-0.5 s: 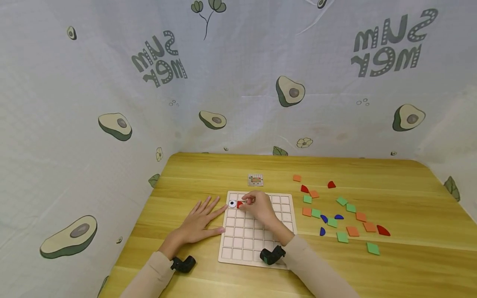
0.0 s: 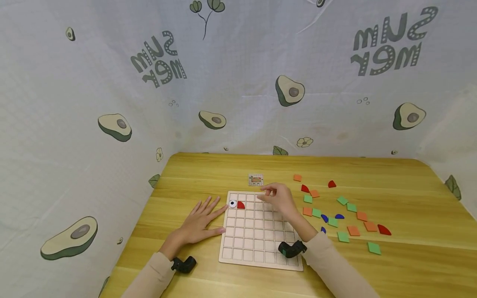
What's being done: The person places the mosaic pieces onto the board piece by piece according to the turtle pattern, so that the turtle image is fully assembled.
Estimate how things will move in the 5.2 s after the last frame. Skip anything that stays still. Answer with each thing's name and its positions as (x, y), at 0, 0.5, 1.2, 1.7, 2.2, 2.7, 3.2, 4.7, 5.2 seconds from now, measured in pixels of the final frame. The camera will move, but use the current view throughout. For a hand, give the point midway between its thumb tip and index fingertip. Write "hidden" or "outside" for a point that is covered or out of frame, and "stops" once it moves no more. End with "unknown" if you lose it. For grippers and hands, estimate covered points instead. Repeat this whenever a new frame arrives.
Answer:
green square tile: (308, 199) (308, 199) (308, 199) (308, 198) (307, 199) (304, 195) (279, 196) (232, 212) (232, 211)
right hand: (268, 195) (299, 191) (318, 199) (318, 200) (318, 201) (314, 198) (289, 199) (241, 214) (240, 214)

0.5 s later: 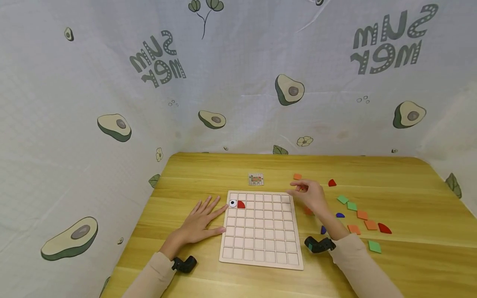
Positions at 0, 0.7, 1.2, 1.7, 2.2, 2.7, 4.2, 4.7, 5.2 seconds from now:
green square tile: (308, 198) (308, 198) (308, 197) (308, 198) (304, 195) (279, 195) (232, 211) stops
right hand: (299, 190) (319, 198) (318, 200) (318, 200) (314, 197) (289, 198) (241, 213) stops

